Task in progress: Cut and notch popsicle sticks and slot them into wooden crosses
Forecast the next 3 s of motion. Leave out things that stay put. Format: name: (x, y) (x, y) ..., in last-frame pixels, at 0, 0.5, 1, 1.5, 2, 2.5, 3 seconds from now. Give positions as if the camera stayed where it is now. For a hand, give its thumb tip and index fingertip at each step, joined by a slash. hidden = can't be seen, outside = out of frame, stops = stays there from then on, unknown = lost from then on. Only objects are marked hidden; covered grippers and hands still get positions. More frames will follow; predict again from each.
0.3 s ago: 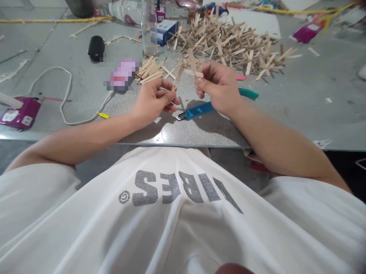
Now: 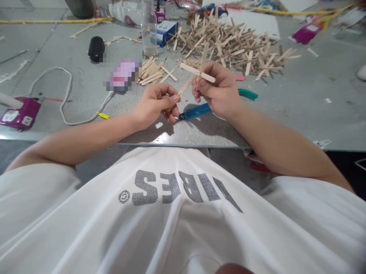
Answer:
notched popsicle stick: (186, 84) (188, 89) (190, 91) (188, 83) (189, 91) (196, 97) (198, 97)
wooden two-stick cross: (200, 73) (196, 81) (199, 86) (198, 78) (196, 91) (183, 104) (186, 106)
left hand: (184, 96)/(175, 101) (184, 101)/(177, 104) (186, 101)/(175, 104) (182, 93)/(171, 98) (175, 100)/(171, 102) (180, 105)/(178, 109) (179, 104)/(182, 107)
right hand: (194, 85)/(197, 82) (193, 93)/(193, 89) (199, 84)/(194, 86) (193, 89)/(191, 90) (196, 94)/(195, 100) (186, 106)/(188, 111) (188, 106)/(191, 111)

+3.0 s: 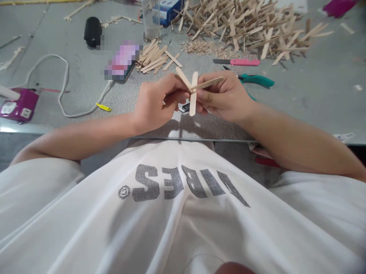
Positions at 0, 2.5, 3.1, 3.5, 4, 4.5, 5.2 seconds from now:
notched popsicle stick: (206, 84) (210, 80) (208, 72) (194, 88) (200, 85) (202, 91) (202, 100)
wooden two-stick cross: (193, 91) (198, 92) (199, 82) (190, 95) (189, 85) (190, 93) (190, 99)
left hand: (184, 93)/(186, 96) (194, 97)/(184, 106) (202, 97)/(189, 77) (183, 95)/(174, 99) (185, 88)/(175, 102) (184, 99)/(182, 107) (184, 103)/(179, 109)

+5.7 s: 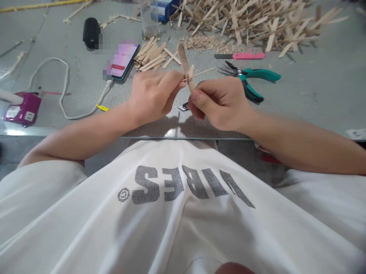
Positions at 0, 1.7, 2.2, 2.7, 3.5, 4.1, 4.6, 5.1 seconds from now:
notched popsicle stick: (200, 73) (218, 44) (291, 41) (287, 45) (280, 51) hidden hidden hidden
wooden two-stick cross: (188, 76) (218, 44) (291, 41) (287, 45) (280, 51) hidden hidden hidden
left hand: (181, 91)/(176, 92) (176, 81)/(175, 85) (174, 81)/(174, 87) (177, 82)/(173, 88) (178, 83)/(174, 89) (175, 83)/(174, 89) stops
right hand: (184, 100)/(194, 113) (228, 45)/(228, 49) (303, 45)/(300, 45) unknown

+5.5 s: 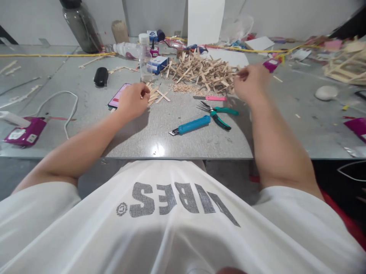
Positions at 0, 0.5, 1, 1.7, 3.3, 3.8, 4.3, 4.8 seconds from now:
blue utility knife: (192, 126) (186, 124) (188, 112) (190, 108) (222, 74) (218, 78) (215, 81) (188, 102)
plain popsicle stick: hidden hidden hidden hidden (203, 142) (197, 116) (193, 89) (170, 132)
left hand: (148, 97)/(150, 99) (145, 102)/(147, 102) (142, 101)/(145, 102) (143, 100)/(144, 103) (192, 135)/(192, 139) (187, 114)/(189, 117) (180, 97)/(184, 98) (166, 118)/(170, 120)
right hand: (233, 81)/(234, 78) (184, 132)/(182, 124) (184, 119)/(184, 115) (184, 114)/(187, 110) (217, 75)/(217, 73) unknown

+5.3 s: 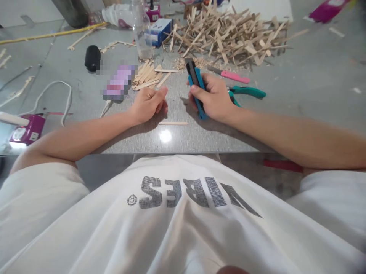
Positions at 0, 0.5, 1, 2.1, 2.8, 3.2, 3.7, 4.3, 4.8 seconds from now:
plain popsicle stick: (173, 123) (173, 123) (173, 123) (174, 123) (174, 124) (174, 124) (175, 123) (177, 118) (178, 115)
left hand: (171, 84)/(155, 113) (162, 101)/(164, 113) (166, 113)/(156, 126) (169, 117)/(157, 126) (169, 118)/(157, 126) (169, 120)/(158, 128) (170, 120)/(159, 128) (169, 110)/(161, 120) (168, 106)/(166, 114)

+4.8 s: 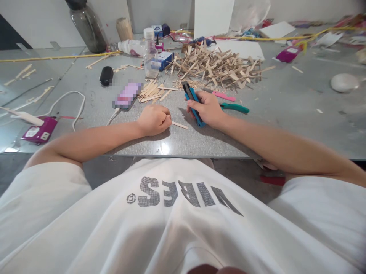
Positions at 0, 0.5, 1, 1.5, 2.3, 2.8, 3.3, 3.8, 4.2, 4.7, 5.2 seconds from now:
blue utility knife: (194, 104) (194, 102) (205, 105) (205, 109) (205, 115) (200, 119) (199, 123) (204, 126) (199, 129) stops
plain popsicle stick: (177, 124) (176, 125) (173, 129) (171, 128) (171, 120) (171, 119) (173, 122) (173, 130) (170, 131) (170, 134) (170, 135)
left hand: (169, 116)/(166, 123) (169, 117)/(166, 124) (169, 117)/(166, 125) (179, 135)/(173, 120) (177, 129)/(173, 109) (180, 131)/(169, 116) (180, 133)/(169, 117) (166, 160)/(170, 141) (167, 155)/(180, 142) (167, 157)/(181, 142) (165, 154)/(180, 140)
right hand: (182, 102)/(188, 103) (187, 104)/(189, 93) (185, 107)/(190, 104) (186, 107)/(187, 104) (189, 119)/(184, 111) (183, 124)/(179, 117) (182, 126)/(179, 120) (185, 135)/(179, 129) (180, 135)/(176, 130) stops

